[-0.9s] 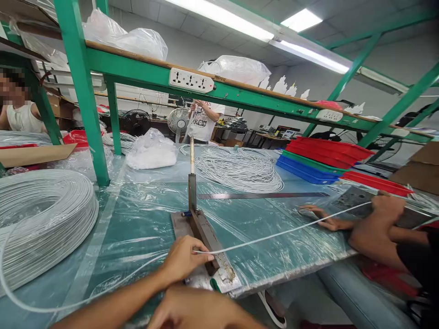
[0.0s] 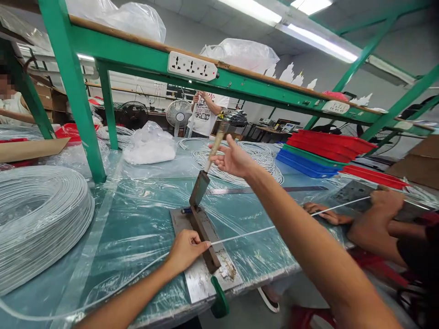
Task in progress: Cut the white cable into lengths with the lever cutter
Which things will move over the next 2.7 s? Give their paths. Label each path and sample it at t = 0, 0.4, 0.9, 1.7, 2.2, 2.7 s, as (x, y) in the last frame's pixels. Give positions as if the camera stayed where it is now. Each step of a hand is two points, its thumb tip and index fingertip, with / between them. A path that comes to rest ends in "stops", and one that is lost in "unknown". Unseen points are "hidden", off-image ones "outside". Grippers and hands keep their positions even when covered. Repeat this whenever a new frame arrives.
white cable: (195, 245) (193, 243) (194, 243) (180, 246) (185, 249) (197, 270)
cutter lever with brass-colored handle: (213, 154) (273, 266) (262, 277) (244, 297) (271, 232) (200, 151)
left hand: (209, 241)/(198, 250) (206, 240)/(197, 246) (206, 238)/(196, 245) (204, 239)/(194, 246) (206, 245)/(194, 254) (204, 263)/(201, 286)
right hand: (226, 137)/(210, 149) (264, 247)/(256, 248) (253, 291)/(255, 291) (241, 319)/(247, 317) (281, 206)/(248, 211) (203, 128)/(193, 141)

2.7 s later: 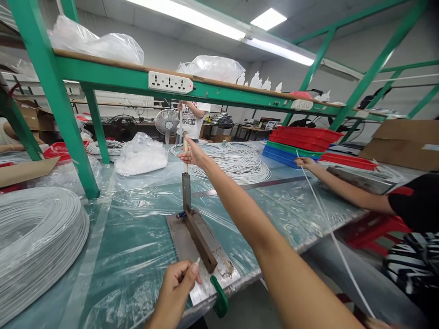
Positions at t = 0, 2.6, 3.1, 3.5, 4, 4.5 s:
white cable: (192, 269) (155, 302) (170, 288) (122, 284) (183, 251) (184, 251)
right hand: (187, 136)/(180, 149) outside/(184, 286) (166, 274)/(146, 298) (116, 271)/(105, 288) (113, 311)/(107, 323) (182, 153)/(179, 157)

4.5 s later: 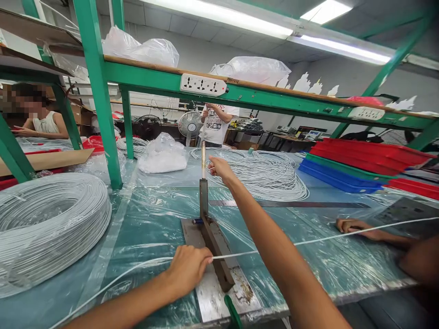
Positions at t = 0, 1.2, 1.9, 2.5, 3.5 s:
white cable: (199, 260) (201, 253) (197, 254) (200, 251) (178, 232)
cutter lever with brass-colored handle: (204, 166) (283, 291) (274, 295) (289, 270) (208, 168)
left hand: (209, 258)/(213, 263) (214, 250)/(206, 256) (216, 251)/(206, 257) (219, 244)/(204, 253) (181, 225)/(183, 251)
right hand: (207, 156)/(203, 160) (283, 301)/(264, 283) (268, 322)/(266, 323) (289, 273)/(269, 261) (196, 188)/(192, 182)

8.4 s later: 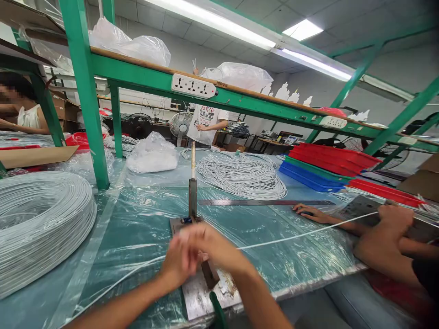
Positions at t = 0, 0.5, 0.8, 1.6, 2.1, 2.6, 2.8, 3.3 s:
white cable: (182, 254) (189, 252) (188, 248) (186, 251) (185, 255) (184, 256) (187, 283) (187, 268)
cutter lever with brass-colored handle: (193, 166) (194, 164) (211, 160) (255, 285) (245, 302) (248, 197) (210, 159) (195, 161)
left hand: (205, 253)/(204, 258) (199, 251)/(201, 257) (201, 246)/(199, 257) (204, 246)/(195, 255) (204, 247)/(194, 256) (204, 253)/(198, 265) (214, 283)/(213, 291) (198, 266)/(204, 272)
right hand: (176, 231)/(171, 249) (198, 145)/(191, 156) (224, 145)/(210, 155) (253, 306)/(254, 304) (245, 323)/(246, 328) (272, 174)/(236, 189) (221, 138)/(203, 151) (192, 153)/(195, 152)

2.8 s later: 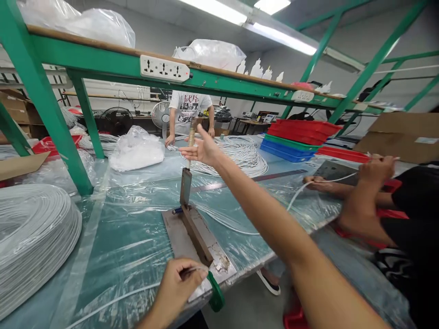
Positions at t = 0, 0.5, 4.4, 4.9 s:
white cable: (182, 273) (178, 260) (117, 279) (100, 291)
cutter lever with brass-colored handle: (191, 148) (177, 152) (177, 157) (177, 157)
left hand: (206, 268)/(207, 274) (188, 256)/(196, 259) unknown
right hand: (198, 125)/(183, 140) (173, 144)/(176, 142) (130, 252)/(82, 306) (105, 266)/(85, 299)

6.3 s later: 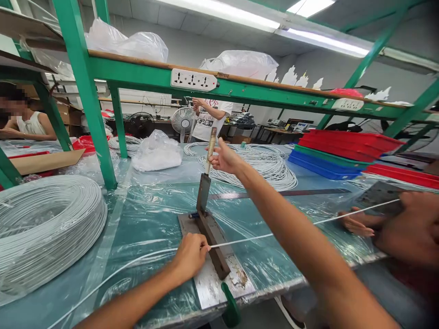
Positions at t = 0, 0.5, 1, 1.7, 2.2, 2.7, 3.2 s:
white cable: (195, 249) (198, 246) (196, 245) (196, 242) (205, 273) (199, 274) (186, 236)
cutter lever with brass-colored handle: (211, 155) (273, 247) (266, 273) (267, 277) (221, 158) (198, 160) (203, 163)
left hand: (207, 246)/(210, 254) (213, 241)/(203, 249) (211, 241)/(204, 248) (214, 236)/(204, 245) (224, 264)/(215, 286) (209, 265)/(205, 289) (189, 231)/(194, 259)
right hand: (222, 138)/(206, 151) (265, 234)/(256, 233) (260, 288)/(254, 282) (266, 299)/(251, 269) (234, 139)/(215, 151) (195, 149)/(192, 153) (205, 260)/(193, 243)

